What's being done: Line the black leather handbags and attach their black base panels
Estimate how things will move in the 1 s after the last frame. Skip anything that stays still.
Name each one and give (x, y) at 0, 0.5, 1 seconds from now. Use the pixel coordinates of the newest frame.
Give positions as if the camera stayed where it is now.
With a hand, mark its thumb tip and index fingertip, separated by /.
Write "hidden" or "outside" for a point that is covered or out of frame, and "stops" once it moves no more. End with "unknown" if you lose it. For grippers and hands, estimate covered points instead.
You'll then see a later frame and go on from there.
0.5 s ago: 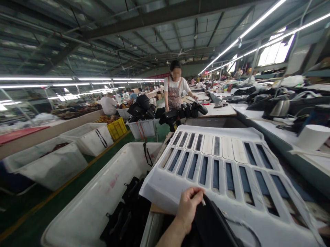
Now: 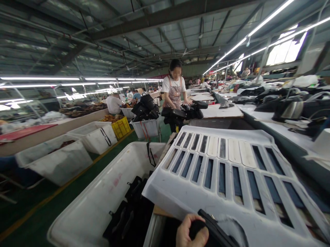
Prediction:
black leather handbag with handles: (211, 233) outside outside
left hand: (207, 228)/(203, 223) outside/(223, 243) outside/(226, 246)

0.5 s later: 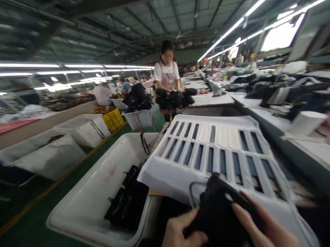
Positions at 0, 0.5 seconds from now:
black leather handbag with handles: (221, 216) (217, 231)
left hand: (208, 241)/(202, 210) (206, 215)/(205, 212)
right hand: (234, 201)/(234, 190) (224, 199)/(221, 183)

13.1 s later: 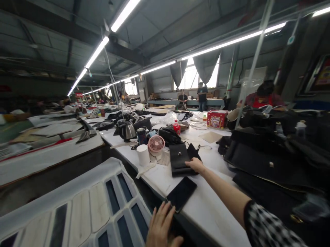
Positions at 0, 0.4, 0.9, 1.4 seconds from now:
black leather handbag shell with flap: (181, 159) (179, 152) (182, 197) hidden
left hand: (178, 239)/(174, 211) (188, 202)/(181, 183) (160, 203)/(171, 192) unknown
right hand: (187, 164)/(190, 163) (176, 145)/(178, 146) (192, 154)/(200, 156) unknown

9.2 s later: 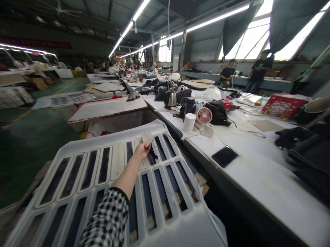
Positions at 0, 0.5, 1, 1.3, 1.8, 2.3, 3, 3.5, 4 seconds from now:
white-backed base panel with black divider: (147, 141) (255, 187) hidden hidden hidden hidden outside outside outside
left hand: (150, 140)/(151, 141) (249, 246)/(246, 239) unknown

